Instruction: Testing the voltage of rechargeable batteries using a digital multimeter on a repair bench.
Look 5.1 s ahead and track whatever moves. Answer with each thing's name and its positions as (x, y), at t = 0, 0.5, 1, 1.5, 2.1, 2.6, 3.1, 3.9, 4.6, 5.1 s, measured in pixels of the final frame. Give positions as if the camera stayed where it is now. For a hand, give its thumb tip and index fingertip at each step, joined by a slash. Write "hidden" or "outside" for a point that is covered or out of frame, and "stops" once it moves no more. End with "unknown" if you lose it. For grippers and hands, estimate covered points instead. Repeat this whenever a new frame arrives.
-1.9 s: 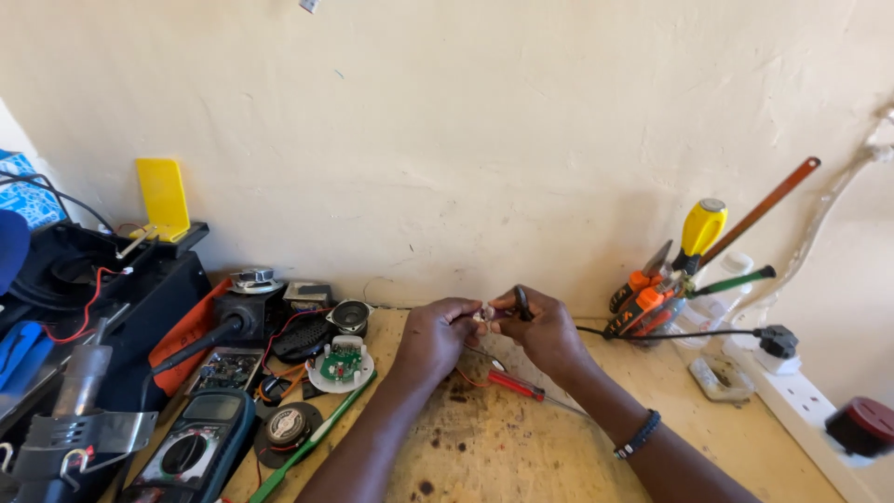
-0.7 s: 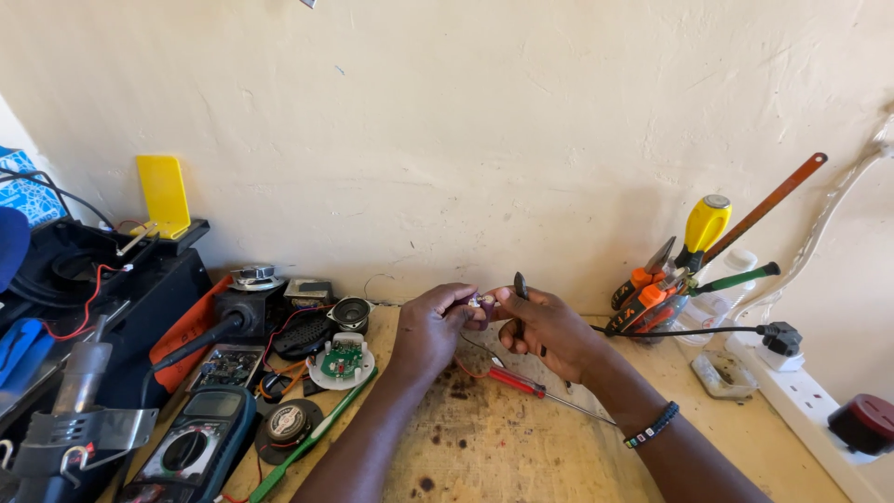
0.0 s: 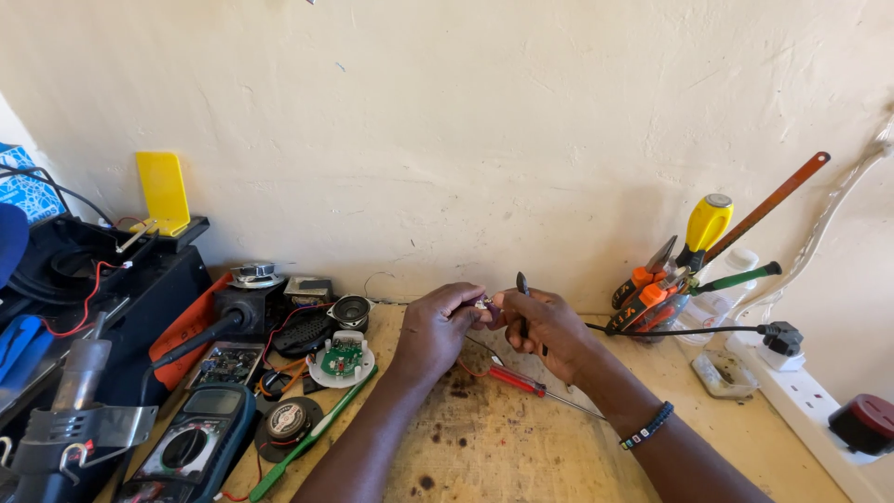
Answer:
black pliers: (525, 299) (528, 296) (541, 291) (535, 292) (547, 282) (531, 297) (514, 314) (478, 350) stops
purple battery cell: (487, 305) (489, 307) (496, 300) (491, 296) (506, 294) (497, 288) (471, 287) (502, 298) (493, 307) (487, 314)
purple battery with wire leads: (485, 317) (482, 318) (478, 315) (484, 319) (482, 317) (483, 322) (480, 323) (512, 311) hidden hidden
left hand: (482, 307)/(480, 284) (491, 313)/(491, 293) (484, 318)/(484, 294) (466, 290)/(467, 275) (465, 288)/(463, 287) (482, 291)/(469, 286) (489, 303)/(483, 283) (480, 316)/(471, 314) (486, 326)/(472, 329) (488, 319)/(473, 319)
right hand: (494, 298)/(492, 302) (499, 303)/(496, 300) (506, 291)/(499, 287) (503, 291)/(493, 283) (516, 291)/(506, 282) (498, 322)/(503, 269) (515, 311)/(513, 298) (378, 298)/(382, 297) (426, 248)/(412, 251) (345, 313)/(352, 290)

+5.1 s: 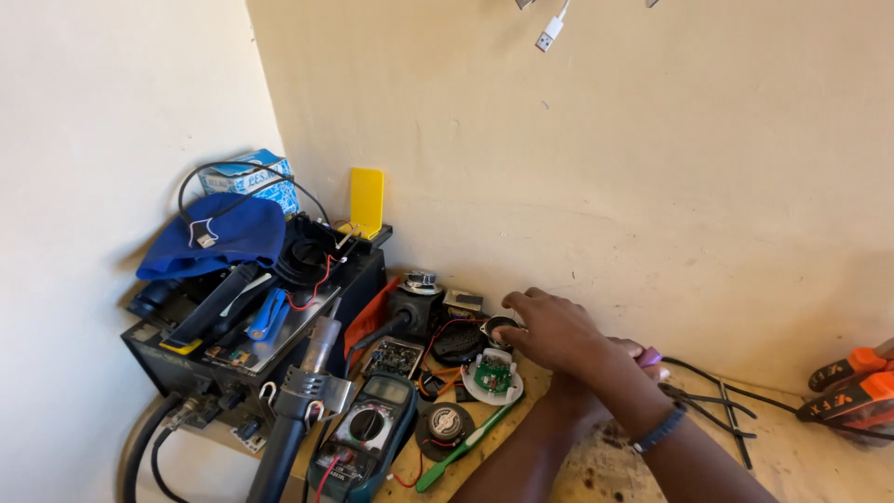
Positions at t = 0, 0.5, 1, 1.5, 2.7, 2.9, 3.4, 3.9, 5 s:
small round silver-rimmed speaker: (500, 330) (514, 329) (519, 327) hidden (540, 341) stops
left hand: (652, 364)/(628, 360) (672, 376)/(644, 365) (667, 385)/(647, 369) (649, 374)/(632, 366) (650, 376)/(629, 374) (652, 375)/(625, 376) (652, 371)/(630, 380) (652, 378)/(637, 369) (652, 375)/(629, 377)
right hand: (500, 329)/(504, 308) (496, 337)/(520, 319) (504, 339)/(527, 327) (443, 330)/(461, 315) (466, 324)/(477, 332) (467, 320)/(478, 330) (470, 320)/(477, 325) (474, 325)/(479, 325) (458, 333)/(472, 324)

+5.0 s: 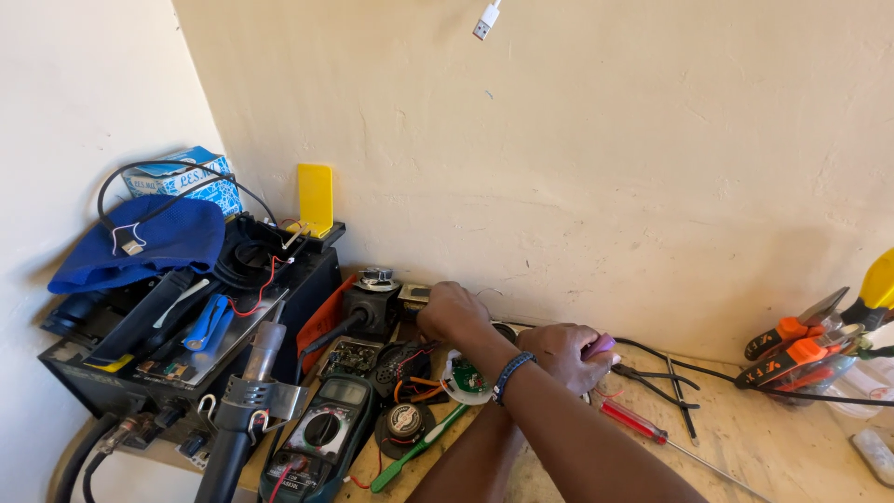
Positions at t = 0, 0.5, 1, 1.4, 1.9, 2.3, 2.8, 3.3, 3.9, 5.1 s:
dark green sandpaper piece: hidden hidden hidden hidden (416, 311) (418, 309) (452, 260) (440, 278) hidden (474, 300)
small round silver-rimmed speaker: (504, 333) (504, 333) (504, 333) (504, 333) (504, 333) (504, 333) (504, 333) hidden hidden (469, 321)
left hand: (610, 357)/(590, 360) (612, 360)/(597, 353) (611, 360)/(598, 350) (599, 367)/(588, 362) (603, 356)/(588, 350) (602, 351)/(588, 343) (605, 354)/(592, 346) (609, 357)/(594, 348) (613, 354)/(592, 360) (586, 368)/(579, 350)
right hand: (424, 328)/(437, 317) (428, 313)/(435, 308) (435, 307)/(439, 308) (435, 309)/(436, 309) (441, 291)/(438, 287) (439, 284)/(437, 284) (451, 254)/(460, 239) (459, 289)/(441, 277) (412, 323)/(413, 292) (467, 333)/(467, 295)

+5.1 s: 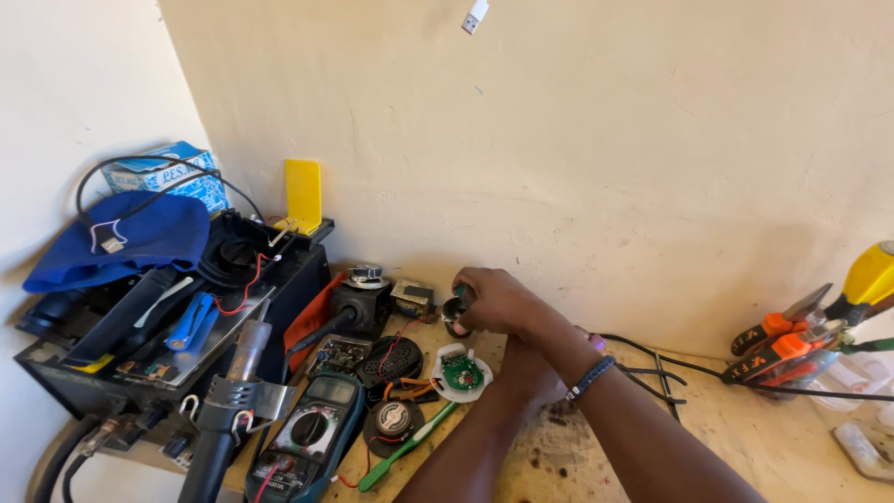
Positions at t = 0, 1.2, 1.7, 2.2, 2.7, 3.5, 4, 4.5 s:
purple battery cell: (595, 341) (593, 349) (590, 335) (567, 313) (571, 308) (571, 318) (561, 323) (552, 355)
purple battery with wire leads: hidden hidden hidden (582, 350) (581, 346) (580, 338) (572, 335) (572, 332)
dark green sandpaper piece: (462, 296) hidden (466, 293) (620, 335) (605, 311) (604, 318) (602, 319) (601, 309)
green circuit board in white housing: (461, 372) (442, 366) (432, 360) stops
left hand: (574, 364)/(567, 346) (598, 355)/(583, 358) (583, 344)/(570, 344) (586, 328)/(586, 330) (591, 321)/(595, 296) (581, 325)/(584, 320) (575, 321)/(581, 317) (561, 307)/(566, 298)
right hand: (455, 329)/(455, 292) (450, 396)/(458, 362) (451, 319)/(449, 293) (613, 311)/(606, 300) (586, 305)/(579, 299) (584, 315)/(579, 315) (583, 321)/(578, 320) (600, 311)/(595, 312)

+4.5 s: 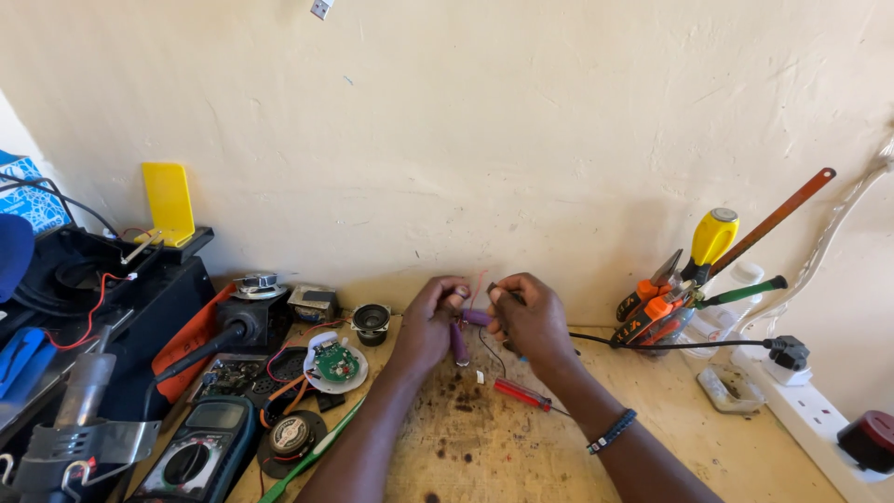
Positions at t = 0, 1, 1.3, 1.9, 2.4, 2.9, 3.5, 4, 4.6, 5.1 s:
purple battery cell: (458, 342) (497, 326) (479, 316) (480, 315) (481, 314) hidden hidden hidden hidden hidden
dark green sandpaper piece: (499, 292) (543, 278) (519, 289) (501, 303) stops
left hand: (463, 294)/(468, 284) (502, 316)/(501, 308) (488, 321)/(482, 313) stops
right hand: (497, 294)/(495, 296) (531, 267)/(530, 268) (505, 291)/(505, 289) (491, 309)/(489, 309) stops

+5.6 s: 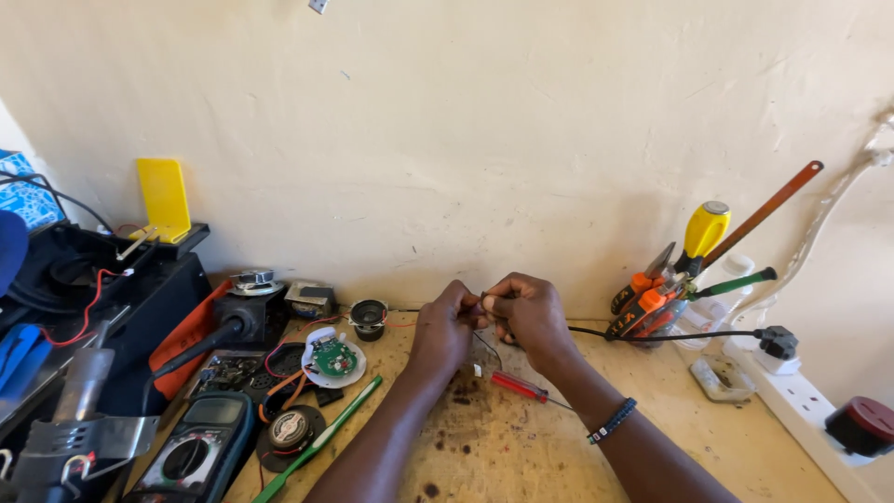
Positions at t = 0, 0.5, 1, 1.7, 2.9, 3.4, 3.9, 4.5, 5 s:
dark green sandpaper piece: (490, 299) (492, 301) (490, 302) (491, 301) (491, 302) (494, 306) (495, 308) (535, 355) (535, 355)
right hand: (485, 302)/(486, 298) (488, 303)/(485, 301) (485, 305)/(483, 301) (488, 301)/(485, 298) (488, 304)/(488, 300) (486, 304)/(484, 301) (487, 304)/(486, 300) (548, 285)/(537, 287) (786, 241)/(765, 253)

